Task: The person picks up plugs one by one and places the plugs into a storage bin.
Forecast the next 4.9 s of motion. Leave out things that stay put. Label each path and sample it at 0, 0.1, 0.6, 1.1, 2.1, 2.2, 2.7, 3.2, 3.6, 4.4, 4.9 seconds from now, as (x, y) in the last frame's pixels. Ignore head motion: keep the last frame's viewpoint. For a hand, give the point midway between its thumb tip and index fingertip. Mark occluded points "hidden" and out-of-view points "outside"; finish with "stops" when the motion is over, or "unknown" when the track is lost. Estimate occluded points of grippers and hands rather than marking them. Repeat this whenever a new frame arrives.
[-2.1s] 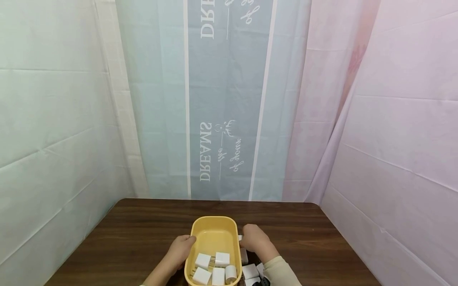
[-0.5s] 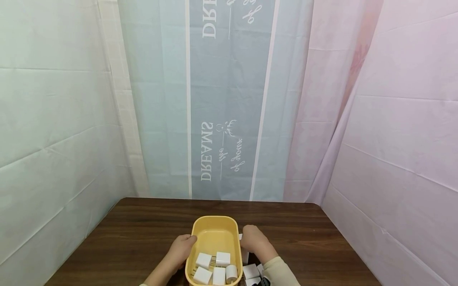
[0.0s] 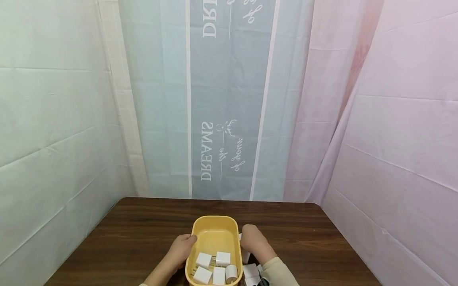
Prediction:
white plug adapter: (240, 237) (241, 237) (241, 235) (242, 232) (243, 227) (243, 226) (238, 226) (225, 232) (218, 236) (208, 243) (206, 243)
right hand: (244, 244) (244, 244) (244, 244) (249, 241) (250, 234) (249, 233) (244, 230) (229, 238) (223, 243) (212, 247) (211, 248)

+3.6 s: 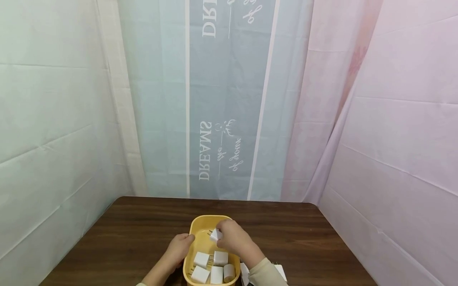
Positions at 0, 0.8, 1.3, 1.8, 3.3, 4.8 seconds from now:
white plug adapter: (216, 235) (206, 242) (204, 242) (203, 246) stops
right hand: (221, 242) (210, 247) (209, 248) (207, 249) (211, 247) (240, 241)

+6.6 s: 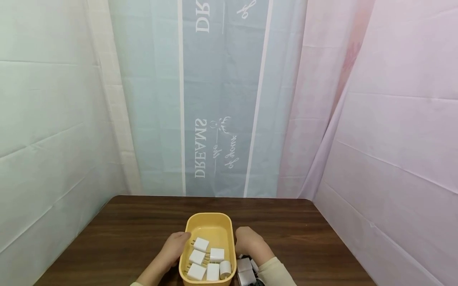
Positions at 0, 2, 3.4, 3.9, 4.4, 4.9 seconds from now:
white plug adapter: (238, 253) (243, 236) (224, 231) (217, 233) (215, 233) (214, 235)
right hand: (241, 253) (248, 241) (227, 233) (221, 236) (218, 237) (217, 240)

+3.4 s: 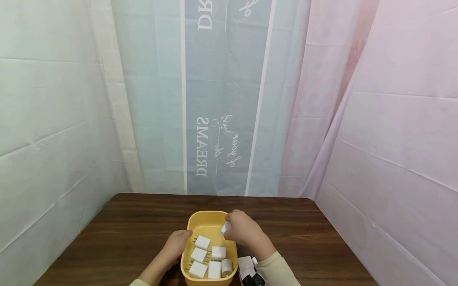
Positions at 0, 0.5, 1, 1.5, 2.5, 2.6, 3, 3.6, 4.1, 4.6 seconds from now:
white plug adapter: (226, 229) (219, 231) (217, 231) (215, 233) (214, 236) stops
right hand: (229, 231) (223, 235) (220, 235) (218, 238) (218, 241) (218, 242) (218, 243) (218, 243) (218, 242) (217, 239)

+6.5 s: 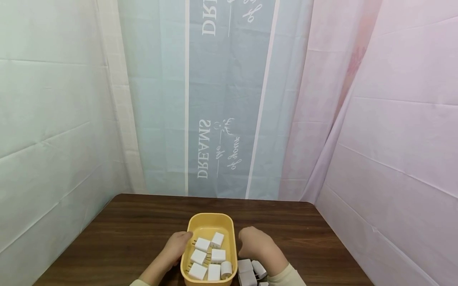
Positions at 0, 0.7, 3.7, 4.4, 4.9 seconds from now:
white plug adapter: (245, 265) (245, 267) (241, 260) (247, 253) (246, 244)
right hand: (248, 254) (247, 263) (247, 264) (253, 258) (253, 251)

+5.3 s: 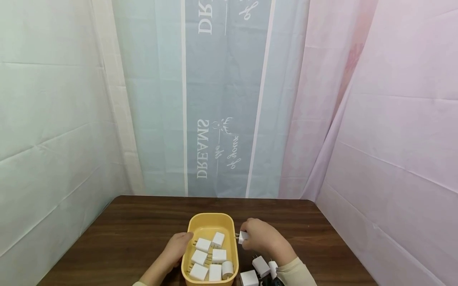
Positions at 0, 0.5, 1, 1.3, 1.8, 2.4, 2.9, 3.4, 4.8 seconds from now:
white plug adapter: (243, 238) (238, 231) (231, 230) (226, 229) (221, 229) (215, 229) (212, 230) (209, 229) (205, 231)
right hand: (251, 245) (241, 237) (234, 235) (230, 234) (225, 234) (219, 234) (216, 237) (213, 237) (209, 236)

